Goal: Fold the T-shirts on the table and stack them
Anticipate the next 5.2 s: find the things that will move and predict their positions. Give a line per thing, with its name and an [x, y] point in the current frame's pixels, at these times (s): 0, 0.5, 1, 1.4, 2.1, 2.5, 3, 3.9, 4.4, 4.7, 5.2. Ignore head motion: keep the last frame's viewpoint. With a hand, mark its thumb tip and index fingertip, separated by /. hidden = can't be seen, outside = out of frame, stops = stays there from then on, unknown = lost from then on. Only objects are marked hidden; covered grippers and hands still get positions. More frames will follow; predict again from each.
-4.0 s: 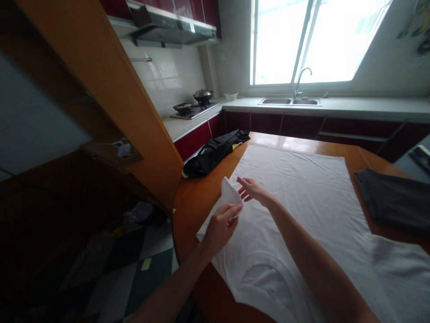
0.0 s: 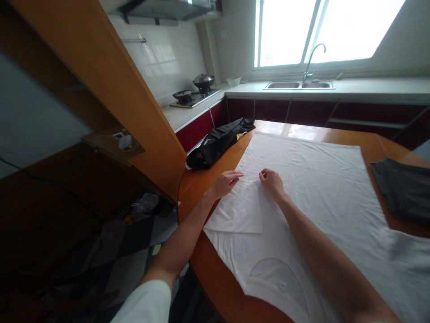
white T-shirt: [308, 199] [309, 199] [309, 199] [310, 201] [314, 208] stops
left hand: [239, 178]/[245, 175] [246, 188]/[249, 178] unknown
right hand: [261, 174]/[260, 175] [253, 183]/[253, 182] [253, 194]/[250, 176] [255, 188]/[254, 180] [244, 186]/[243, 176] [244, 186]/[243, 176] [244, 186]/[243, 176] [244, 186]/[242, 176] [249, 176]/[249, 167] [238, 224]/[239, 201] [250, 257]/[253, 224]

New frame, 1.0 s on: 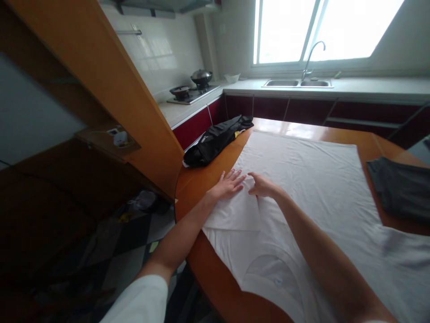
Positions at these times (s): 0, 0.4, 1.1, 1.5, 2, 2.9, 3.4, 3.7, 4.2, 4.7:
white T-shirt: [306, 197] [307, 199] [311, 206] stops
right hand: [251, 192]/[248, 175] [252, 186]/[251, 178] [242, 184]/[241, 174] [242, 184]/[241, 174] [242, 184]/[241, 174] [241, 184]/[240, 174] [247, 174]/[247, 165] [235, 222]/[236, 200] [247, 254]/[250, 222] outside

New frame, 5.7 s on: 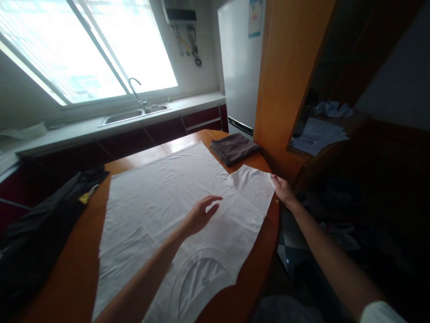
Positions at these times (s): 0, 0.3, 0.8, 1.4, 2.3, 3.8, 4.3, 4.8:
left hand: [219, 205]/[224, 200] [220, 203]/[222, 200] [218, 207]/[214, 195] [214, 217]/[217, 200] [211, 193]/[212, 187] [208, 188]/[208, 186] [211, 229]/[218, 223] [211, 223]/[215, 221]
right hand: [272, 174]/[267, 177] [267, 176]/[262, 176] [234, 224]/[225, 217] [261, 221]/[257, 206] [261, 222]/[255, 207] [228, 191]/[226, 178] [227, 185]/[224, 177] [225, 191]/[223, 180]

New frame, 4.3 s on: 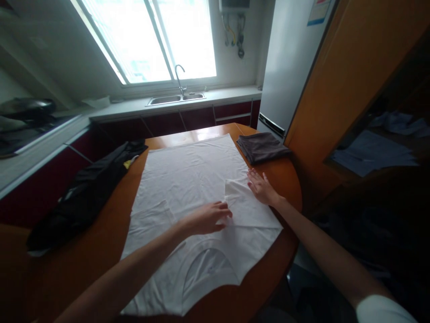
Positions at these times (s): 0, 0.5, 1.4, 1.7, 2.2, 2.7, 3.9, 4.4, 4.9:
white T-shirt: [193, 187] [195, 188] [200, 194] stops
left hand: [225, 222]/[233, 218] [226, 216]/[231, 216] [165, 212]/[166, 202] [170, 225]/[169, 211] [170, 227]/[169, 212] [155, 220]/[153, 209] [174, 230]/[175, 214] [179, 237]/[178, 217] [185, 255]/[187, 234]
right hand: [248, 184]/[246, 174] [245, 189]/[244, 177] [229, 193]/[229, 181] [229, 196]/[230, 183] [237, 191]/[243, 179] [241, 191]/[244, 178] [238, 197]/[236, 188] stops

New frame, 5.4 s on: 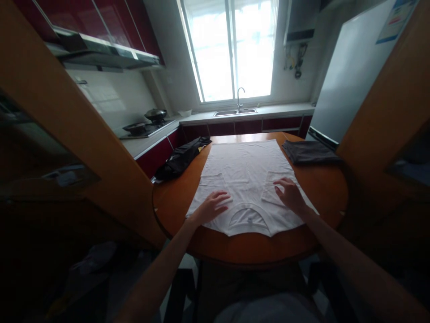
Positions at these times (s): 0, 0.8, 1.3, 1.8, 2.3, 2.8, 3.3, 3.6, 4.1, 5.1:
white T-shirt: [243, 174] [246, 175] [246, 175] [246, 176] [246, 176] [245, 186] [245, 179] [245, 174] [245, 168] [244, 167]
left hand: [226, 207]/[231, 199] [186, 223]/[191, 219] [188, 219]/[194, 218] [188, 217]/[196, 214] [186, 220]/[193, 220] [173, 234]/[182, 233] [190, 182]/[189, 183] [200, 174]/[198, 174] [201, 165]/[200, 166] [234, 172]/[234, 167]
right hand: [277, 187]/[274, 185] [307, 217]/[306, 217] [310, 219]/[306, 220] [317, 215]/[310, 215] [319, 218]/[313, 219] [335, 227]/[327, 227] [305, 171]/[305, 172] [289, 166]/[290, 167] [288, 161]/[288, 161] [252, 170]/[253, 165]

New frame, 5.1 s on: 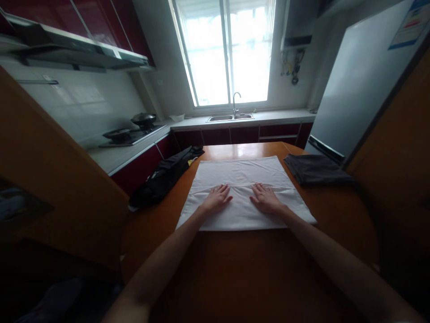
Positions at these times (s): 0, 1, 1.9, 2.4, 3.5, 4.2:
left hand: [231, 196]/[232, 189] [210, 204]/[207, 195] [247, 217]/[245, 203] [246, 218]/[244, 202] [244, 214]/[245, 202] [202, 218]/[201, 205]
right hand: [254, 195]/[254, 185] [283, 200]/[284, 190] [251, 208]/[251, 196] [258, 202]/[262, 191] [252, 207]/[251, 194] [290, 217]/[290, 203]

